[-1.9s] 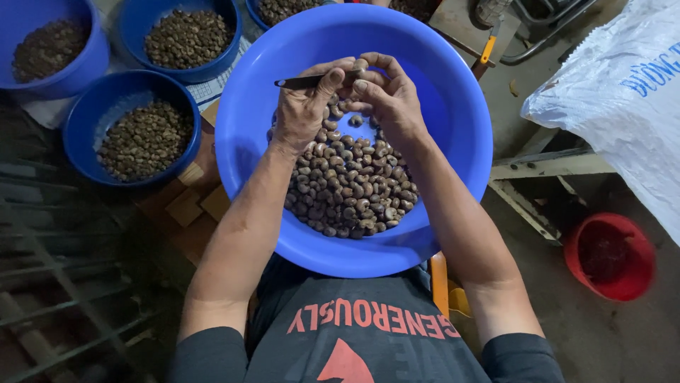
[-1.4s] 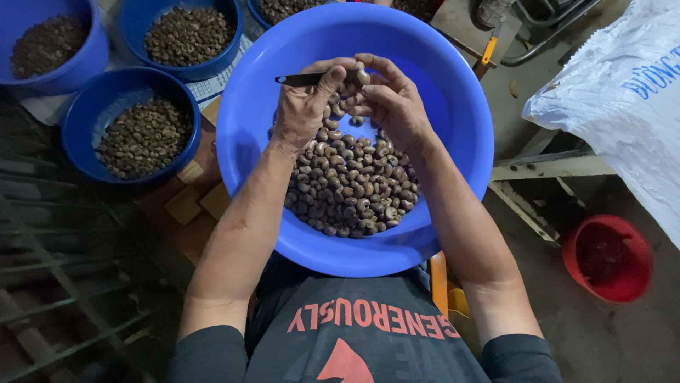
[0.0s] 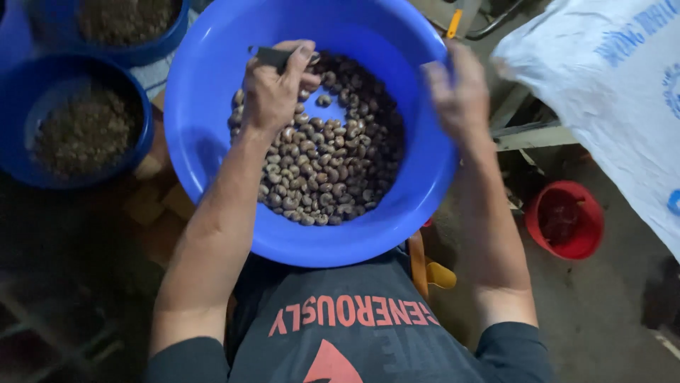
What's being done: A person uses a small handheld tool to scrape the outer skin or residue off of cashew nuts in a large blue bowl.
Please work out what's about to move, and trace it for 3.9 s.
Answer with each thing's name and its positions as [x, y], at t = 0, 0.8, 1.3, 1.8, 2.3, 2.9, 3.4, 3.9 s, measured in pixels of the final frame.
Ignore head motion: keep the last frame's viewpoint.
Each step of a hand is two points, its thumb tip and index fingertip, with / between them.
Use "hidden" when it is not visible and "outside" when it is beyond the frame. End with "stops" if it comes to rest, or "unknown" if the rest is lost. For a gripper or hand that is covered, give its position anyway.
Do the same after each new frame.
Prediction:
small black-handled scraping knife: [278, 57] [286, 71] [280, 70] [277, 64] [274, 67] [283, 70] [270, 64] [276, 62]
brown cashew nut: hidden hidden [325, 68] [325, 61] [320, 62] [321, 77] [363, 42] hidden
left hand: [307, 50]/[311, 44] [313, 61]/[315, 60] [311, 52]/[316, 47] [308, 51]/[315, 47] [311, 58]/[317, 55] [314, 64]/[320, 57] [302, 49]/[307, 49] [310, 54]/[312, 50]
right hand: [428, 69]/[439, 45] [310, 130]/[312, 121] [322, 70]/[319, 66] [322, 64]/[317, 45] [318, 74]/[314, 52] [316, 80]/[315, 61] [362, 55]/[357, 30] [460, 137]/[463, 135]

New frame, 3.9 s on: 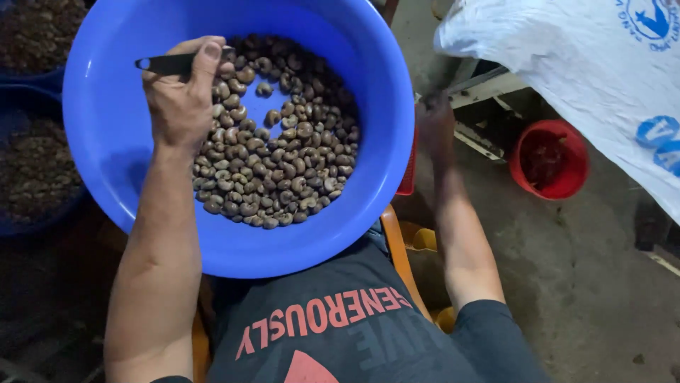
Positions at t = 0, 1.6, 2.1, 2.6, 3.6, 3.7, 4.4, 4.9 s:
small black-handled scraping knife: [180, 64] [190, 72] [191, 74] [196, 74] [196, 74] [195, 74] [153, 61] [179, 70]
left hand: [216, 47]/[222, 42] [223, 56]/[228, 54] [224, 57]/[229, 58] [228, 60]/[232, 58] [229, 62]/[231, 60] [228, 63]/[231, 60] [183, 40]/[192, 36] [209, 50]/[211, 47]

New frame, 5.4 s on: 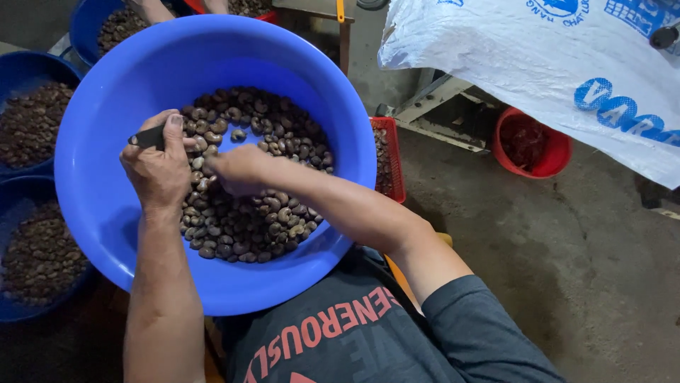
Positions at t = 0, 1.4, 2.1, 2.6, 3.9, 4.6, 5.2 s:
small black-handled scraping knife: [154, 136] [144, 131] [138, 132] [143, 132] [140, 132] [144, 131] [146, 131]
brown cashew nut: [210, 162] [191, 108] [194, 112] [195, 113] [195, 112] [194, 104] [195, 101]
left hand: [174, 114]/[177, 112] [173, 108]/[183, 104] [171, 107]/[182, 104] [174, 107]/[181, 104] stops
right hand: [224, 177]/[219, 168] [192, 123]/[185, 101] [191, 128]/[189, 101] [192, 127]/[193, 105] [197, 127]/[198, 104] [195, 120]/[190, 104] [196, 108]/[185, 101]

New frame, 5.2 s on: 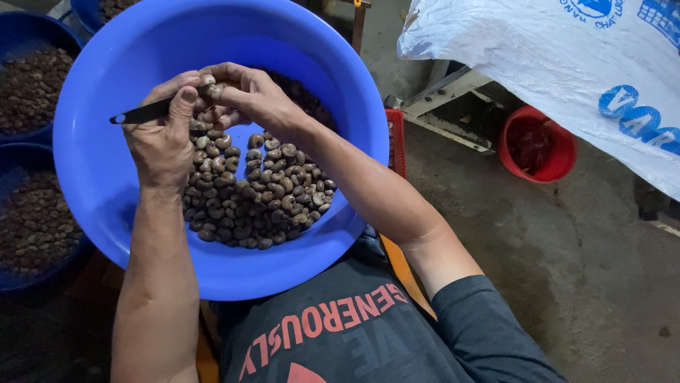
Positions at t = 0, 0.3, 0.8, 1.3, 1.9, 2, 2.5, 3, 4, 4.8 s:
small black-handled scraping knife: [154, 110] [158, 109] [146, 110] [149, 107] [154, 109] [148, 107] [156, 109] [148, 109] [140, 112] [146, 111]
brown cashew nut: [207, 82] [207, 79] [199, 82] [200, 90] [204, 96] [206, 95] [207, 89] [203, 83] [243, 63] hidden
left hand: [188, 86]/[195, 79] [192, 87]/[194, 76] [178, 84]/[188, 79] [182, 85]/[188, 81] [186, 86]/[195, 85] [181, 85]/[191, 84] [191, 87]/[198, 82] [181, 84]/[190, 80] [167, 85]/[171, 80] [176, 88]/[183, 86]
right hand: [208, 90]/[196, 81] [211, 84]/[194, 72] [206, 90]/[188, 72] [202, 103]/[196, 79] [209, 107]/[206, 79] [210, 109]/[207, 81] [206, 101]/[201, 88] [206, 93]/[192, 78] [241, 81]/[244, 50] [385, 148]/[382, 155]

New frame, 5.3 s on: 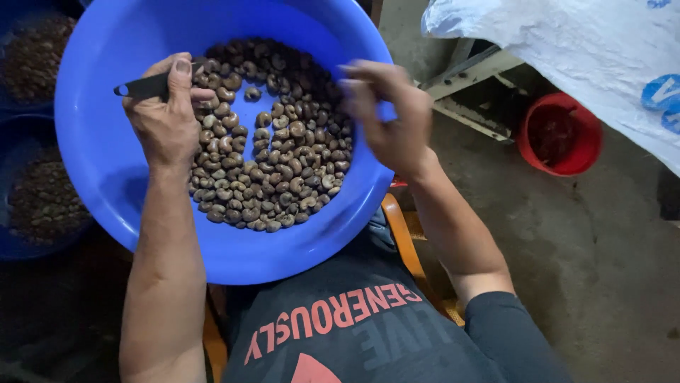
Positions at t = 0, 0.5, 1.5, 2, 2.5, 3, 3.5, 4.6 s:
small black-handled scraping knife: [154, 84] [149, 87] [167, 87] [149, 83] [150, 81] [152, 81] [162, 85] [169, 86]
left hand: [183, 59]/[188, 55] [177, 67]/[178, 61] [196, 65]/[202, 62] [183, 56]/[197, 57] [184, 56]/[192, 54] [186, 57]/[197, 57] [197, 61]/[203, 58] [204, 66]/[209, 62]
right hand: [349, 86]/[345, 66] [263, 115]/[257, 119] [223, 63]/[217, 60] [217, 68]/[214, 64] [218, 64]/[219, 59] [215, 72]/[215, 65] [214, 82]/[215, 65] [221, 85]/[221, 69]

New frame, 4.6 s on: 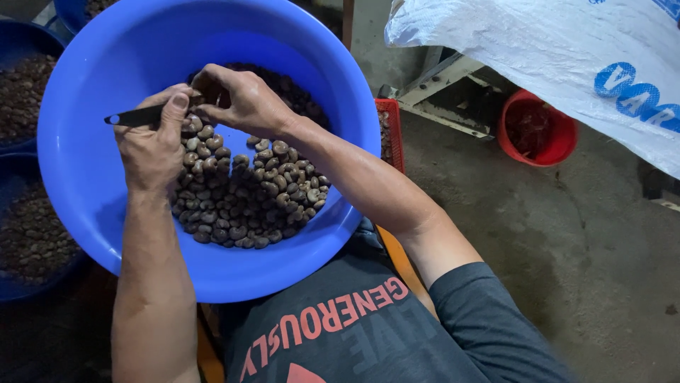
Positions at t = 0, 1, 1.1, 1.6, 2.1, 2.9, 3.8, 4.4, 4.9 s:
small black-handled scraping knife: [148, 114] [134, 113] [138, 112] [136, 113] [133, 113] [128, 112] [127, 113] [139, 115] [128, 112]
brown cashew nut: [195, 96] [190, 93] [191, 91] [187, 86] [191, 86] [185, 91] [184, 95] [188, 101] [187, 95]
left hand: [179, 92]/[184, 88] [165, 87]/[175, 84] [168, 88]/[177, 83] [167, 88]/[174, 82] [166, 87]/[175, 82] [161, 86]/[170, 84] [159, 89]/[173, 84] [175, 97]/[183, 89] [162, 91]/[172, 84]
right hand: [198, 108]/[197, 93] [190, 97]/[194, 103] [190, 94]/[194, 106] [193, 88]/[180, 77] [192, 90]/[180, 76] [191, 98]/[179, 88] [184, 107]/[181, 88] [190, 113]/[186, 89] [193, 104]/[179, 88]

